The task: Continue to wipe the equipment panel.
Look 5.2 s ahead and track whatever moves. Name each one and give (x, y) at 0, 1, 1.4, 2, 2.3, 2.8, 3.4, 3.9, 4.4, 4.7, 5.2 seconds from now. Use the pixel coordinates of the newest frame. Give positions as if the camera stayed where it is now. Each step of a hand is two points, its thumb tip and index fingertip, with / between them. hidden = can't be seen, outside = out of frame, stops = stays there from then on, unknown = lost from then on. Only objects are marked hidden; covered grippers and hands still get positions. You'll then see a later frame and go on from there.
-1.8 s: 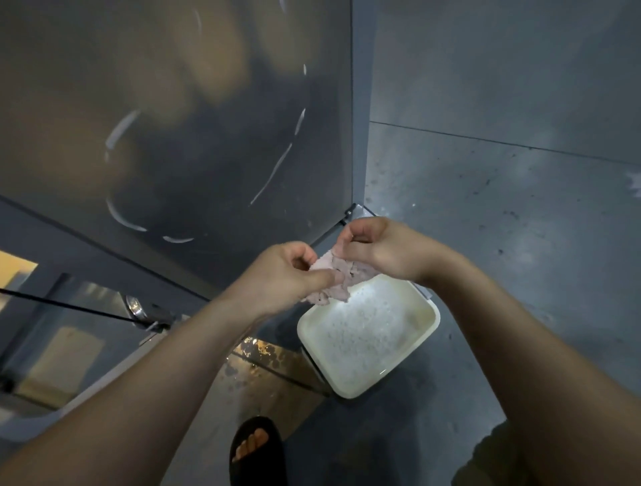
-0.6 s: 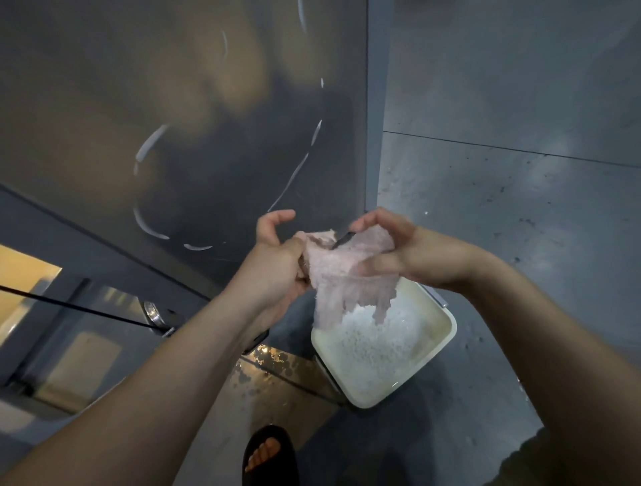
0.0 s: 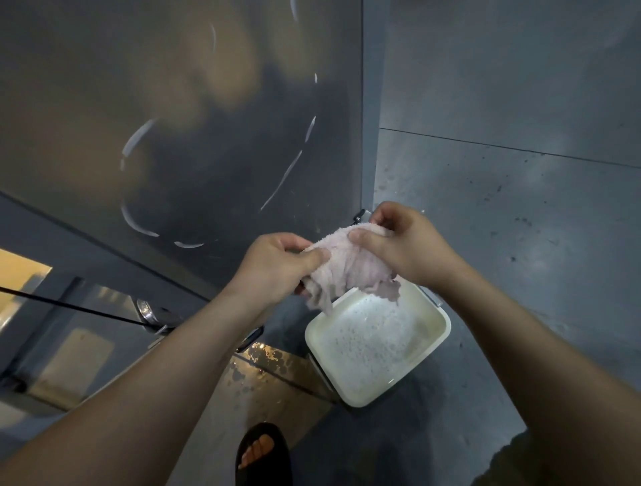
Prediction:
pale pink cloth: (348, 264) (240, 246) (204, 260) (195, 230) (186, 216) (178, 252) (180, 251) (178, 252) (163, 219) (169, 239) (179, 257)
left hand: (327, 252)/(321, 258) (190, 297)/(185, 281) (177, 318)/(157, 277) (193, 303)/(154, 250) (194, 305)/(157, 252) (190, 305)/(150, 250) (187, 307)/(155, 262) (186, 304)/(152, 258) (185, 306)/(158, 267) (186, 307)/(158, 268) (180, 308)/(154, 266)
right hand: (349, 231)/(373, 235) (242, 242)/(241, 240) (214, 267)/(207, 262) (206, 236)/(194, 229) (203, 223)/(189, 217) (191, 257)/(182, 255) (198, 250)/(179, 248) (198, 254)/(179, 250) (192, 227)/(170, 225) (195, 242)/(176, 241) (197, 259)/(181, 255)

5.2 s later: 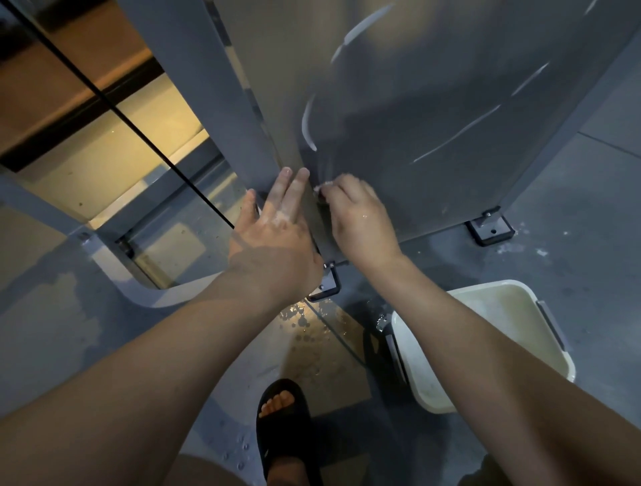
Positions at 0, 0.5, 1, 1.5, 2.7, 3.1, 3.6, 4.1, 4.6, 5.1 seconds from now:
pale pink cloth: (322, 190) (326, 184) (348, 212) (390, 242) (309, 137) (318, 79) (310, 148) (309, 83) (307, 157) (296, 103)
left hand: (313, 243)/(298, 191) (311, 240)/(297, 195) (327, 251)/(310, 204) (371, 245)/(366, 254) (294, 237)/(283, 171) (310, 237)/(291, 182) (295, 218)/(267, 132) (279, 211)/(258, 123) (288, 213)/(259, 123) (284, 212)/(264, 127)
right hand: (338, 198)/(325, 189) (348, 196)/(333, 189) (354, 219)/(350, 215) (406, 225)/(407, 217) (326, 145)/(310, 132) (350, 103)/(322, 76) (334, 163)/(308, 147) (346, 102)/(311, 82) (331, 167)/(308, 152) (337, 116)/(297, 103)

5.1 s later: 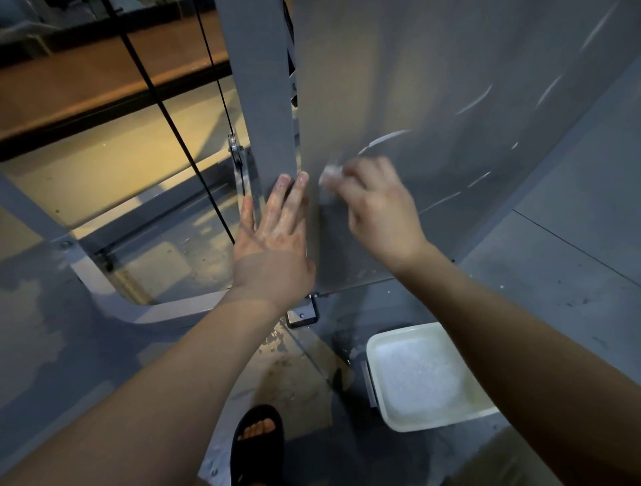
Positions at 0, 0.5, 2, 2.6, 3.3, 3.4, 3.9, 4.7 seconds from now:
pale pink cloth: (330, 175) (409, 136) (393, 163) (369, 161) (355, 180) (346, 154) (338, 160) (328, 203)
left hand: (306, 248)/(302, 186) (326, 244)/(310, 188) (323, 246)/(308, 173) (321, 248)/(307, 174) (329, 245)/(310, 171) (329, 247)/(312, 172) (317, 243)/(309, 170) (298, 241)/(302, 173)
right hand: (356, 188)/(330, 175) (417, 150)/(413, 127) (407, 169)/(393, 161) (389, 179)/(370, 162) (380, 198)/(356, 182) (375, 172)/(350, 158) (361, 178)/(339, 159) (338, 211)/(330, 207)

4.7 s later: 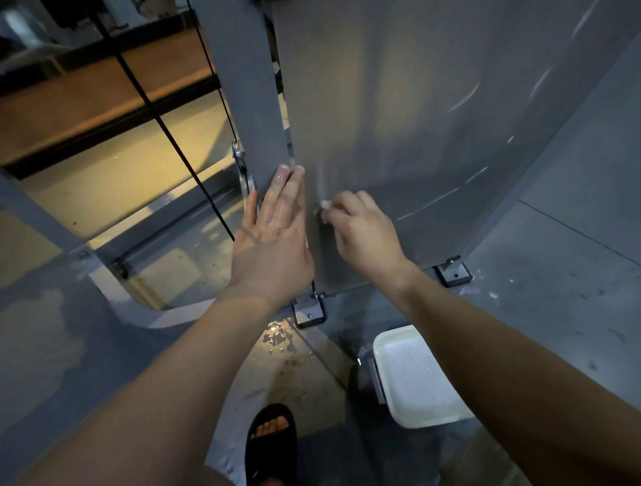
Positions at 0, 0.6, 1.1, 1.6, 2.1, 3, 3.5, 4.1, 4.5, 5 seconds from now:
pale pink cloth: (324, 206) (358, 244) (360, 259) (360, 260) (344, 257) (324, 192) (412, 256) (398, 214) (400, 214) (428, 216)
left hand: (296, 244)/(297, 179) (343, 250)/(337, 240) (352, 249)/(350, 250) (351, 253)/(349, 246) (335, 248)/(344, 245) (303, 226)/(306, 235) (377, 254)/(384, 233) (364, 256)/(372, 209) stops
right hand: (335, 213)/(327, 210) (356, 248)/(365, 241) (369, 259)/(372, 242) (382, 246)/(386, 227) (340, 266)/(341, 245) (335, 204)/(330, 198) (413, 250)/(418, 257) (400, 222)/(399, 222) (406, 229)/(402, 221) (431, 225)/(427, 221)

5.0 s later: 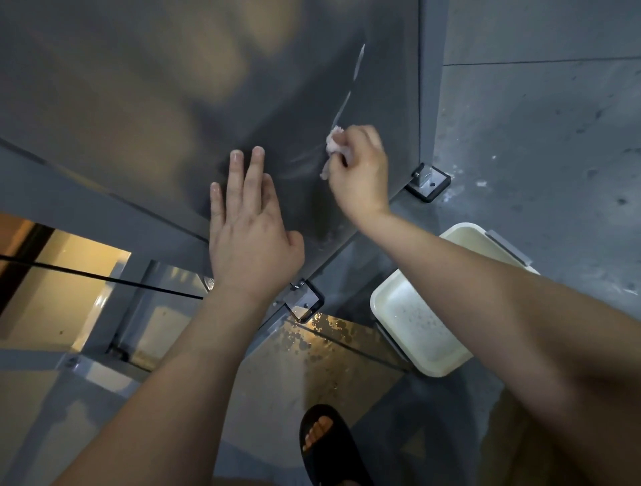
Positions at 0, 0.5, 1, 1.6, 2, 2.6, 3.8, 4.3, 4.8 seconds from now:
pale pink cloth: (335, 146) (312, 167) (322, 164) (320, 158) (329, 145) (369, 80) (383, 61) (365, 39) (353, 64)
left hand: (281, 234)/(259, 177) (287, 229)/(264, 171) (293, 228)/(264, 168) (286, 229)/(263, 167) (287, 226)/(261, 167) (282, 224)/(255, 162) stops
right hand: (346, 154)/(336, 153) (330, 179)/(317, 177) (327, 165)/(324, 169) (314, 161)/(328, 166) (335, 154)/(336, 153) (374, 87)/(372, 91) (387, 44)/(379, 58) (369, 33)/(367, 36) (360, 73)/(358, 61)

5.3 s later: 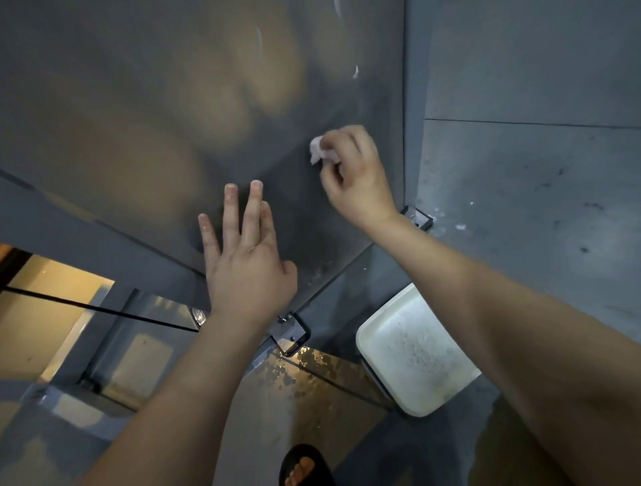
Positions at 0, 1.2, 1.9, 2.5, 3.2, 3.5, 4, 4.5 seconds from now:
pale pink cloth: (320, 151) (321, 87) (371, 89) (371, 92) (333, 137) (344, 130) (384, 69) (346, 80)
left hand: (277, 263)/(255, 205) (275, 262)/(257, 204) (277, 262)/(257, 204) (278, 261)/(258, 203) (276, 265)/(255, 210) (274, 271)/(251, 214) (267, 257)/(244, 202) (230, 223)/(190, 149)
right hand: (336, 163)/(327, 150) (343, 102)/(331, 93) (376, 99)/(368, 94) (372, 103)/(367, 98) (344, 152)/(335, 145) (357, 137)/(349, 135) (391, 82)/(386, 78) (349, 98)/(351, 90)

